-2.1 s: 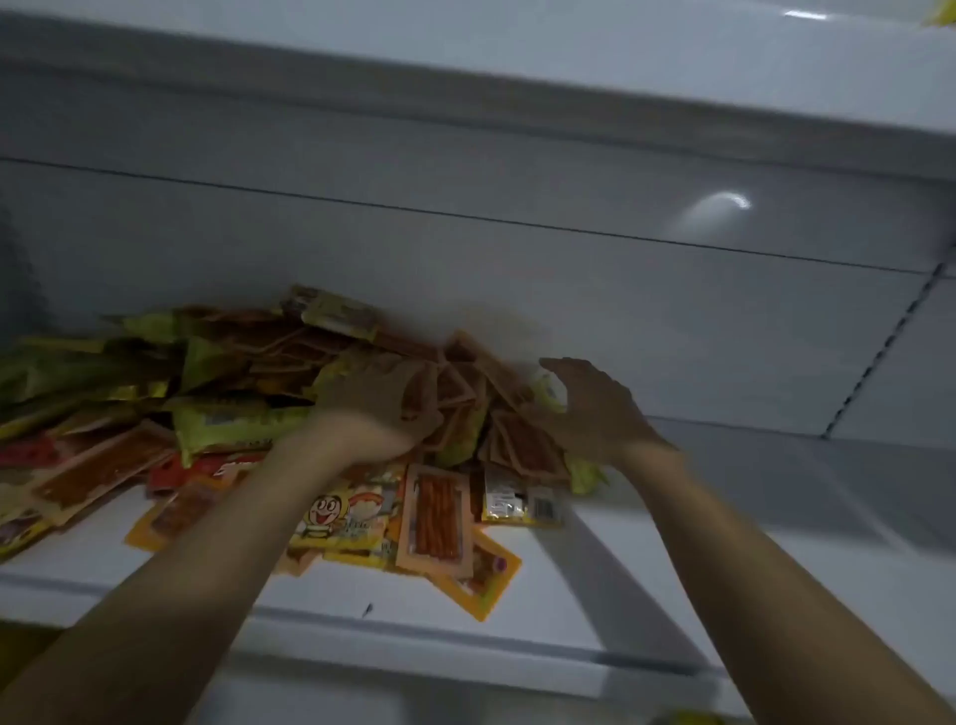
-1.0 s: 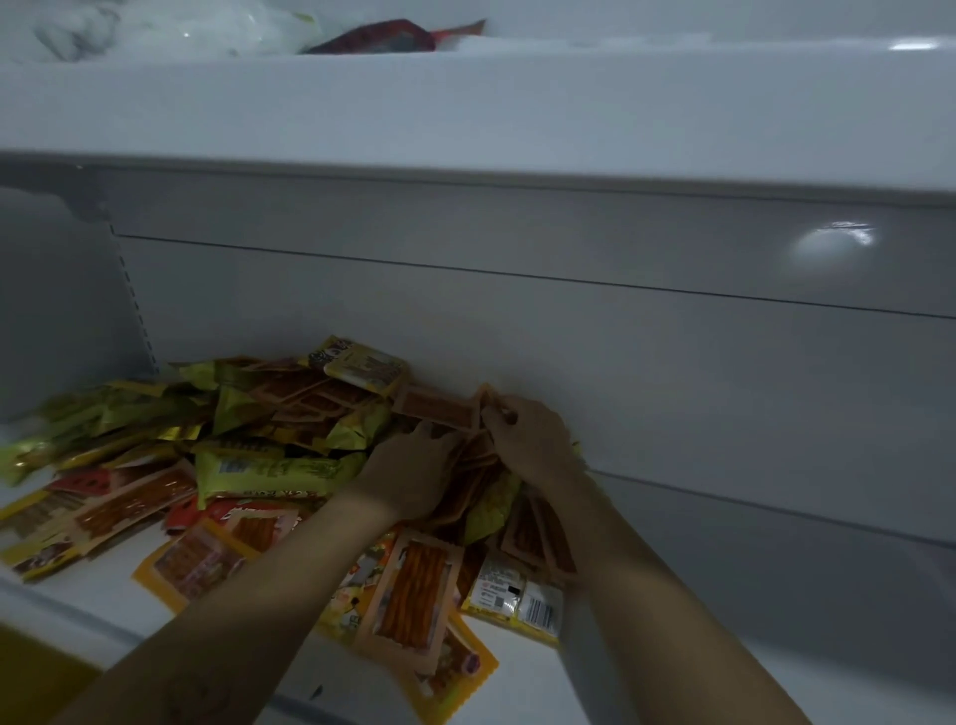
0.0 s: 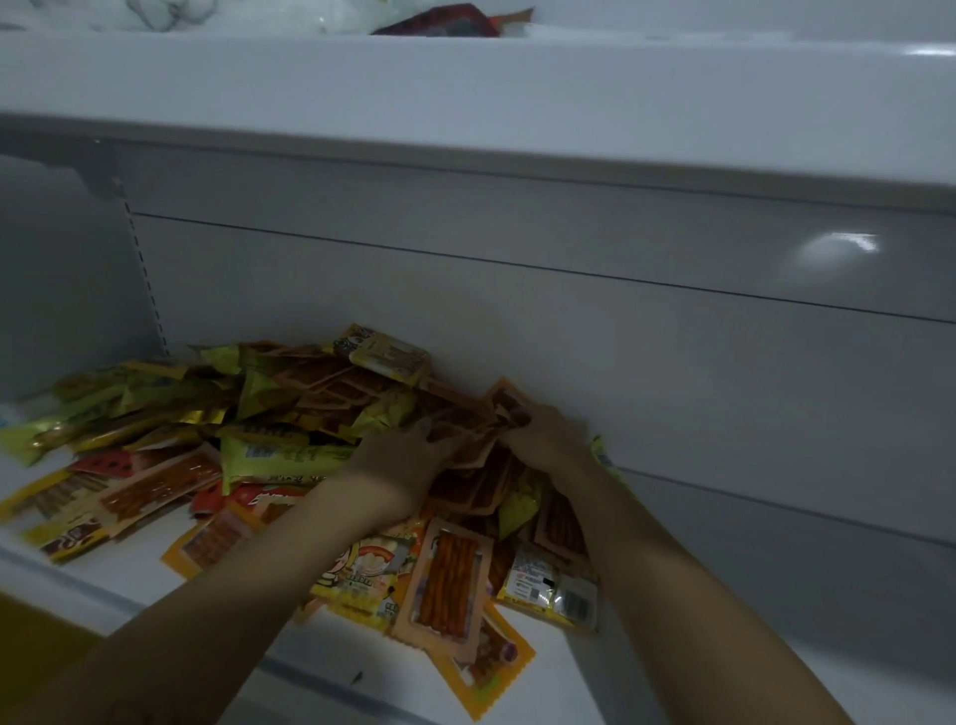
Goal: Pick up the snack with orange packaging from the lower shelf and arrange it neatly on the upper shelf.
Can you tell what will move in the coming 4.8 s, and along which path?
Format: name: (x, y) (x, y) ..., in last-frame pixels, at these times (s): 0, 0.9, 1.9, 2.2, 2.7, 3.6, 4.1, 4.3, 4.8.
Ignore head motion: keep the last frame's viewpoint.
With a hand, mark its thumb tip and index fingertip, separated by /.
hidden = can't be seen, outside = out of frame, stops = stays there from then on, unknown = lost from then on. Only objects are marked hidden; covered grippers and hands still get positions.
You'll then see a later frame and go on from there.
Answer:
bunch of orange snack packets: (453, 432) (457, 436) (450, 419) (421, 413) (423, 405) (445, 419) (462, 417) (455, 420) (466, 412)
bunch of orange snack packets: (502, 419) (505, 429) (505, 444) (487, 457) (481, 460) (560, 424) (527, 436) (495, 452) (567, 431)
left hand: (435, 473)/(474, 428) (493, 487)/(449, 407) (453, 454)/(431, 413) (428, 440)/(408, 421) (434, 430)/(404, 391) (450, 427)/(431, 383) (465, 427)/(446, 390) (459, 436)/(444, 399) (482, 417)/(467, 386)
right hand: (494, 433)/(509, 436) (493, 447)/(515, 453) (498, 449)/(507, 450) (434, 471)/(483, 444) (444, 477)/(478, 457) (538, 411)/(566, 405) (515, 446)/(530, 438) (496, 463)/(497, 434) (558, 433)/(573, 427)

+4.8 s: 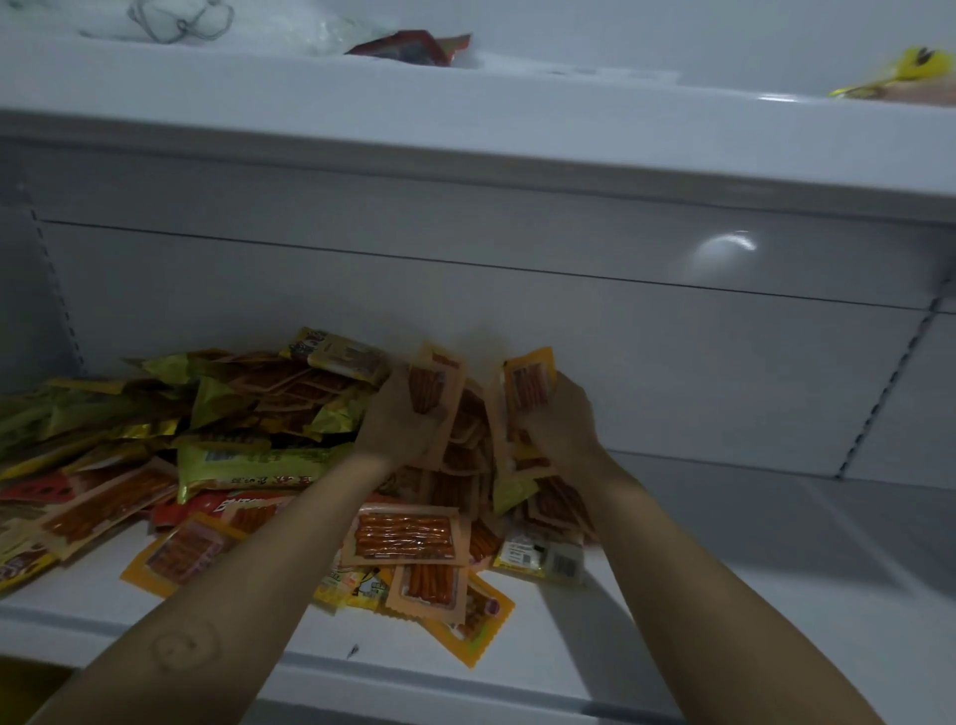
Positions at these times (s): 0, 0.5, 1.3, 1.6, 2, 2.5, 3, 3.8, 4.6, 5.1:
bunch of orange snack packets: (432, 401) (610, 396) outside outside outside outside outside outside outside outside
bunch of orange snack packets: (527, 407) (729, 414) outside hidden hidden hidden hidden outside outside outside
left hand: (448, 403)/(430, 377) (635, 402)/(614, 392) outside outside outside outside outside outside outside outside
right hand: (518, 412)/(530, 406) (708, 417)/(718, 405) outside unknown

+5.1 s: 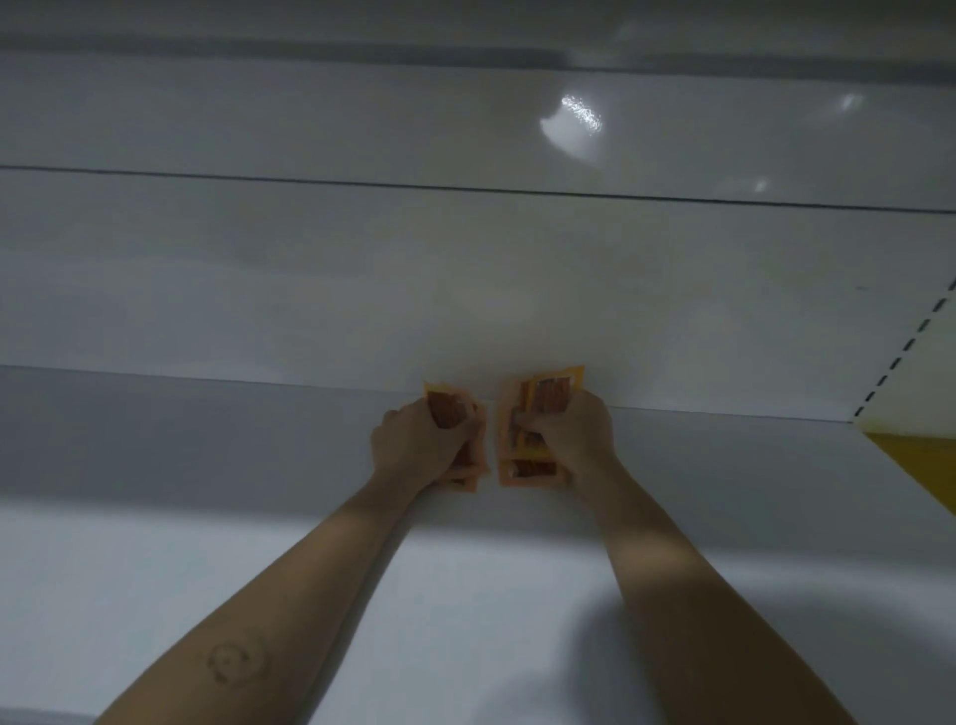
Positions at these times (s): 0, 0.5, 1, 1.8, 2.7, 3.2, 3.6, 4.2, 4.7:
bunch of orange snack packets: (456, 435) (446, 438) (393, 430) (408, 427) (400, 425) (401, 429) (400, 425) (408, 423) (419, 424)
bunch of orange snack packets: (541, 428) (532, 429) (537, 425) (510, 426) (504, 421) (527, 431) (546, 432) (558, 433) (606, 447)
left hand: (481, 413)/(439, 426) (460, 407)/(422, 435) (393, 407)/(364, 408) (454, 447)/(465, 415) (431, 445)/(441, 405) (432, 446)/(430, 402) (429, 441)/(440, 403) (480, 469)/(492, 426) (522, 471)/(532, 427)
right hand: (511, 416)/(534, 409) (501, 417)/(547, 405) (538, 396)/(554, 401) (507, 404)/(498, 386) (485, 417)/(488, 425) (473, 434)/(475, 403) (467, 451)/(476, 433) (529, 450)/(534, 409) (606, 481)/(585, 436)

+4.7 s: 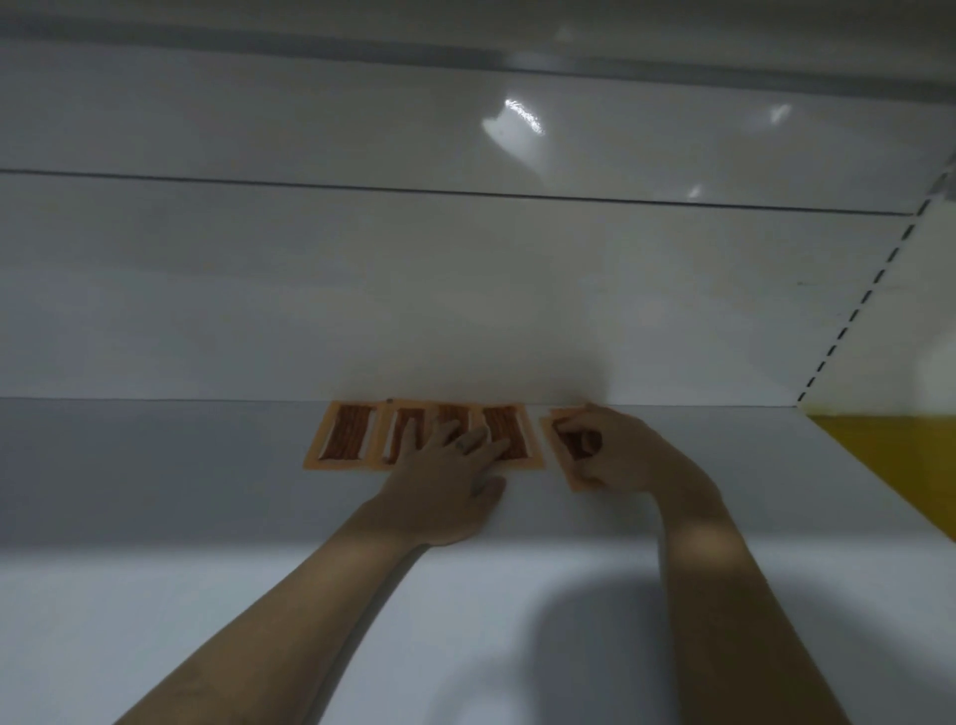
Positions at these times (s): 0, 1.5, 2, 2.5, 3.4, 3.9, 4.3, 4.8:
bunch of orange snack packets: (394, 435) (362, 446) stops
bunch of orange snack packets: (580, 445) (618, 404) (480, 458) (350, 517) (373, 522) (428, 523) (410, 550) (400, 547)
left hand: (501, 475)/(508, 430) (572, 445)/(550, 402) (439, 482)/(412, 460) (278, 508)/(246, 520) (321, 541)/(316, 520) (322, 575)/(339, 518) (330, 575)/(351, 520) (341, 585)/(355, 529)
right hand: (582, 479)/(558, 436) (584, 409)/(585, 397) (451, 451)/(451, 435) (365, 488)/(375, 459) (396, 515)/(406, 494) (467, 489)/(476, 497) (425, 558)/(427, 550) (378, 585)/(390, 538)

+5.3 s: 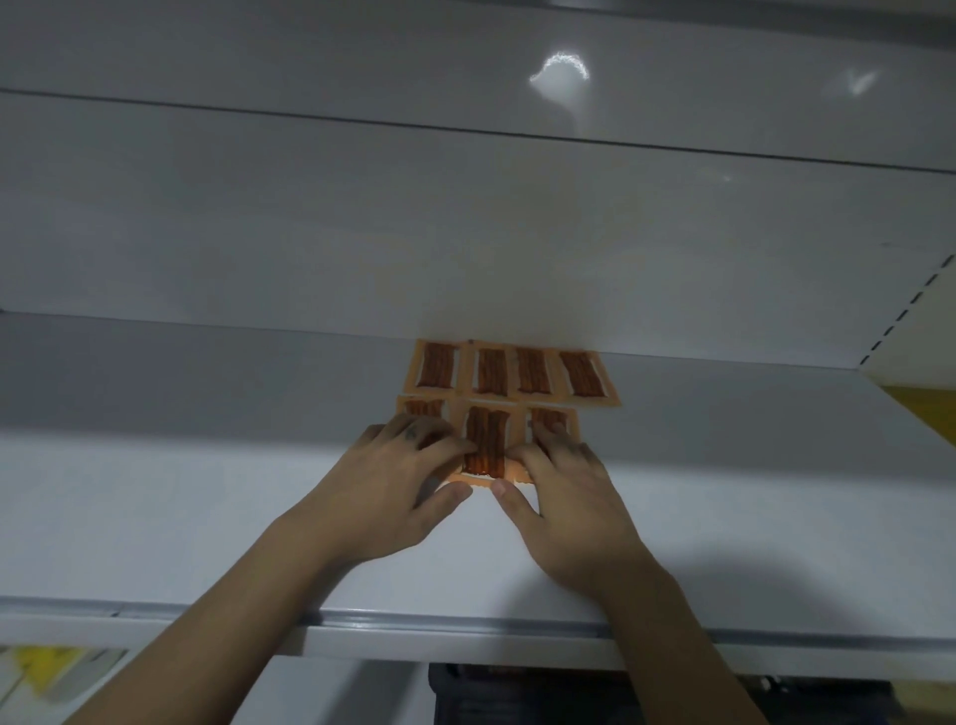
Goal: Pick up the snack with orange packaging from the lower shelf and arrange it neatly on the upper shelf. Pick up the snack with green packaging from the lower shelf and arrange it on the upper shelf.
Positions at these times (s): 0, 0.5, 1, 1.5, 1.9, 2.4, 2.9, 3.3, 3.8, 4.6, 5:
bunch of orange snack packets: (548, 439) (577, 437) (551, 460) (454, 541) hidden hidden hidden hidden hidden hidden hidden
left hand: (464, 485)/(467, 451) (461, 479)/(482, 449) (436, 482)/(446, 441) outside outside outside outside outside outside outside outside
right hand: (500, 476)/(497, 436) (500, 476)/(502, 444) (486, 469)/(489, 410) outside outside outside outside outside outside outside outside

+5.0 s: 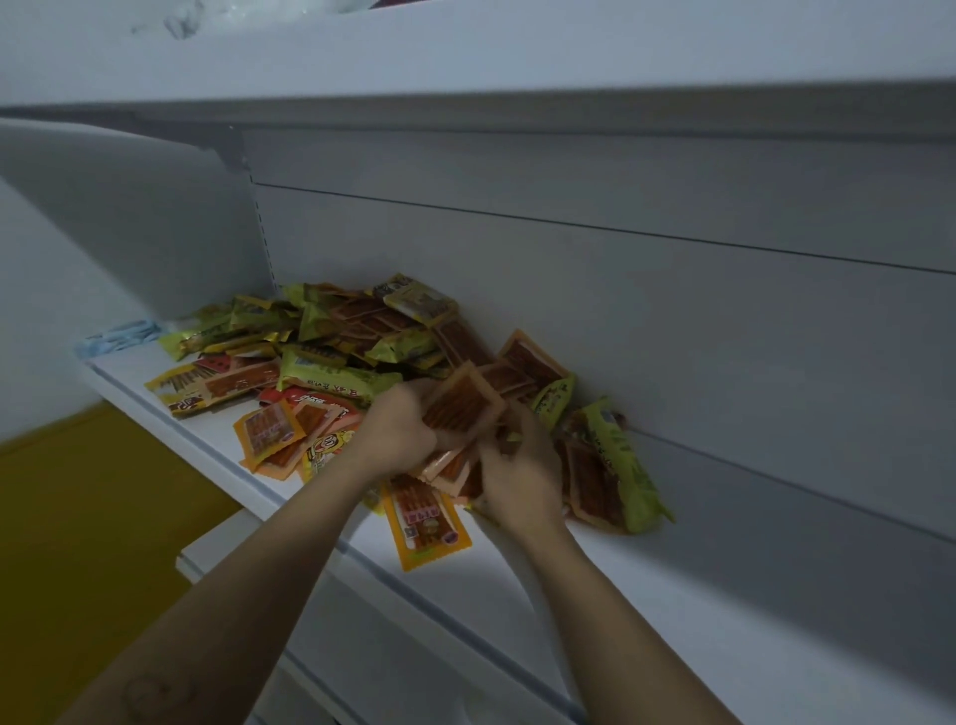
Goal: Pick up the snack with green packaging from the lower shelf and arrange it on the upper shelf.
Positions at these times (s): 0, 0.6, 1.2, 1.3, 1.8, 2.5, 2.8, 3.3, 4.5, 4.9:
stack of orange spicy strip packets: (462, 410) (542, 373) (529, 372) (529, 370) (527, 337) (525, 348) (510, 340) (526, 352) (535, 350) (549, 355)
orange spicy strip packet: hidden hidden (469, 395) (469, 395) (469, 395) (469, 395) (469, 395) (453, 366) (487, 398) (488, 384)
left hand: (467, 433)/(457, 402) (483, 380)/(494, 374) (511, 361)/(493, 372) (507, 364)/(494, 375) (505, 318)/(506, 346) (481, 329)/(473, 358) (468, 315)/(465, 359) (470, 368)/(460, 386) (506, 434)/(497, 406) (499, 408)/(464, 374)
right hand: (481, 419)/(494, 397) (539, 377)/(553, 342) (528, 377)/(529, 378) (526, 375)/(528, 375) (520, 345)/(518, 338) (523, 348)/(515, 343) (512, 334)/(516, 314) (526, 350)/(516, 345) (536, 343)/(538, 328) (547, 348)/(548, 333)

